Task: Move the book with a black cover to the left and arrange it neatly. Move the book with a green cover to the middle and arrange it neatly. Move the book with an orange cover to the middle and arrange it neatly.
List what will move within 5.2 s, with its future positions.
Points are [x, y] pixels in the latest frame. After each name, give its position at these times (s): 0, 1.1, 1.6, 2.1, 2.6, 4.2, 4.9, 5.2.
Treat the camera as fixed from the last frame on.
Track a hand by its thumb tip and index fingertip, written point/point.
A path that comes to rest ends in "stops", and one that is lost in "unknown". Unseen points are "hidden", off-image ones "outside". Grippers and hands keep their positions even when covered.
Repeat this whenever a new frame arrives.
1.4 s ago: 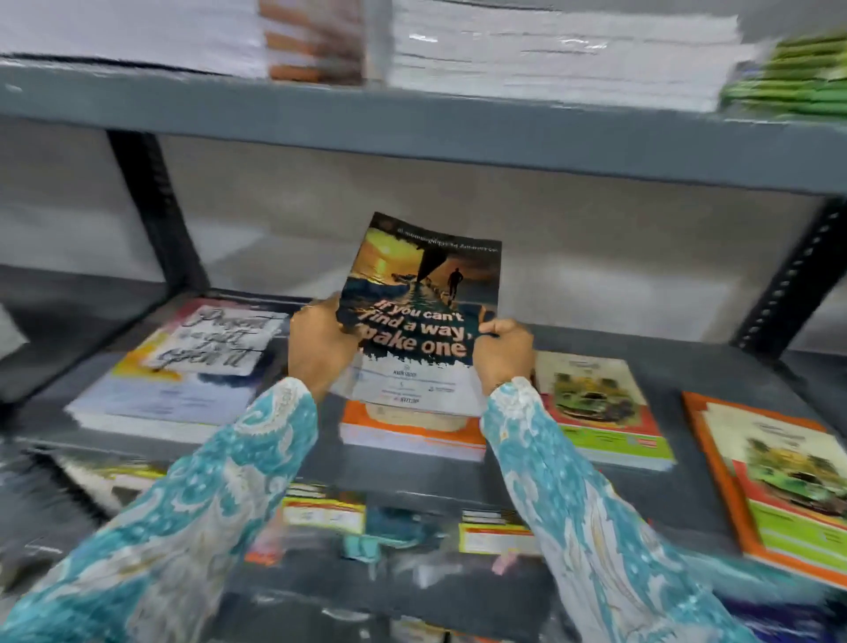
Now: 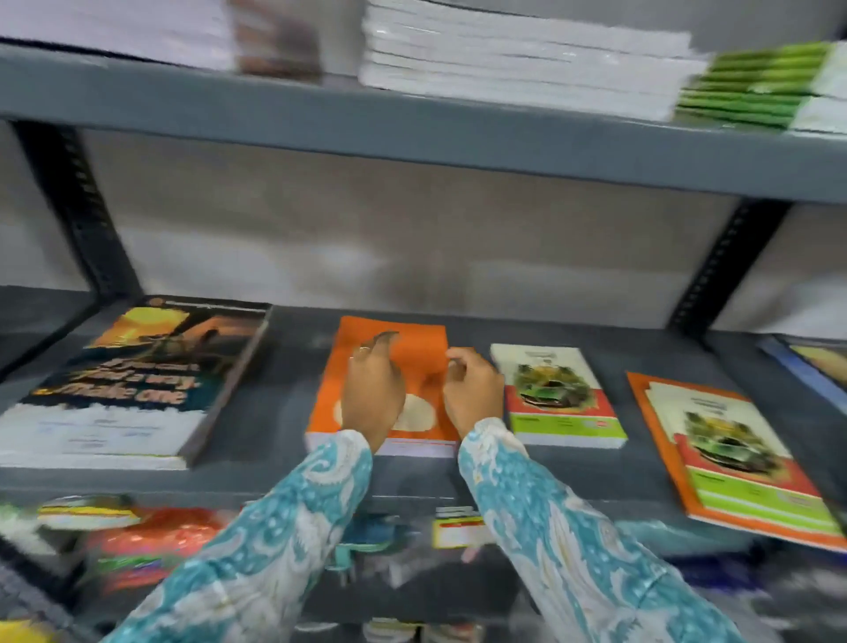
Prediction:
green car-cover notebook: [735, 451] [748, 424] [590, 379] [578, 392] [565, 394] hidden hidden hidden
green car-cover notebook: hidden outside outside [809, 457] [787, 453] [563, 392] stops
thin orange notebook: [675, 453] [675, 453] [675, 453] [675, 453] [675, 453] [746, 452] [442, 346] [384, 376]
left hand: [399, 366]/[414, 338] [679, 431]/[674, 426] [547, 386]/[525, 374] [615, 393]/[613, 376] [694, 430]/[670, 404] [692, 420]/[701, 397] [385, 343]/[390, 320] [328, 370]/[333, 356]
right hand: [473, 369]/[465, 356] [772, 437]/[792, 439] [618, 397]/[618, 391] [704, 430]/[723, 420] [769, 455]/[782, 448] [825, 448]/[817, 444] [499, 349]/[485, 345] [449, 382]/[442, 375]

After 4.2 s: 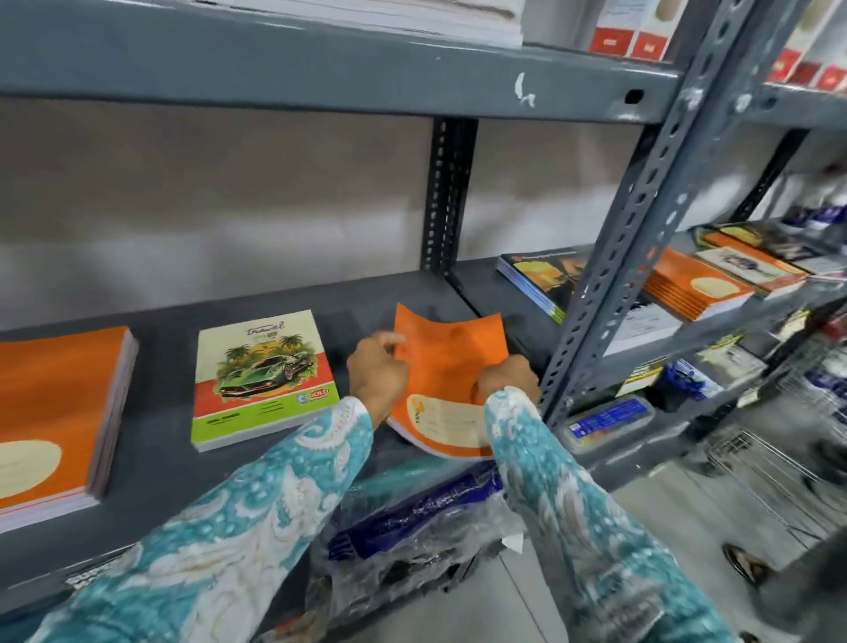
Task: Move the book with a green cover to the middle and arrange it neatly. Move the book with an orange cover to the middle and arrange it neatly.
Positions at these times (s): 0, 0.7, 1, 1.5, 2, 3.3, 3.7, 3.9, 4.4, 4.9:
thin orange notebook: [450, 381] [9, 363] outside outside outside outside stops
left hand: [390, 366]/[401, 339] outside outside outside outside outside outside outside outside [175, 402]/[182, 369]
right hand: [491, 361]/[494, 358] [139, 349]/[119, 348] [86, 407]/[88, 397] outside/[30, 474] outside/[8, 471] outside outside outside outside [292, 397]/[307, 373]

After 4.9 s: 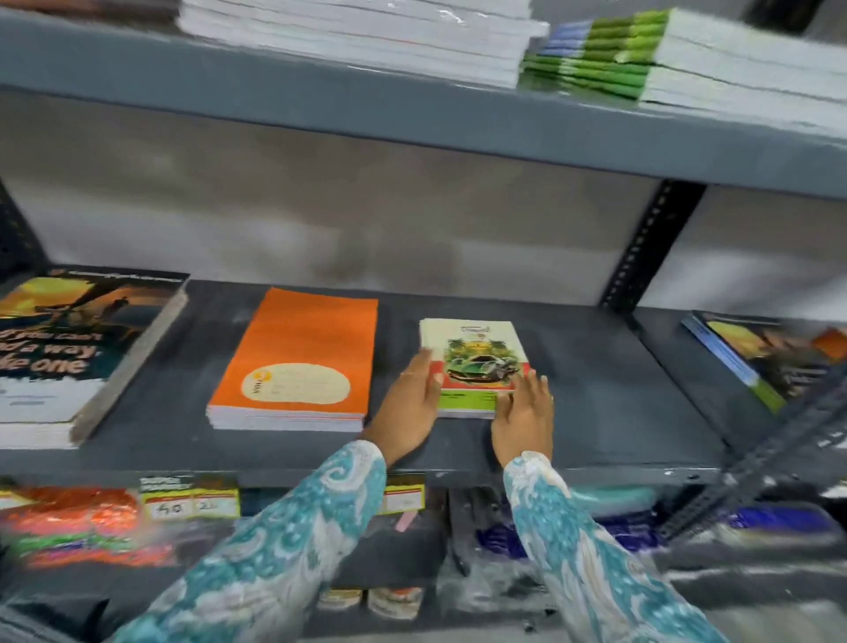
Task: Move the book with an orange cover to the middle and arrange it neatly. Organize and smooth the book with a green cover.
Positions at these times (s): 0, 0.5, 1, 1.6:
left hand: [437, 372]/[438, 347] [445, 370]/[439, 367] [453, 410]/[451, 394] [456, 406]/[453, 387]
right hand: [506, 393]/[514, 377] [516, 392]/[533, 371] [501, 439]/[482, 399] [497, 439]/[480, 397]

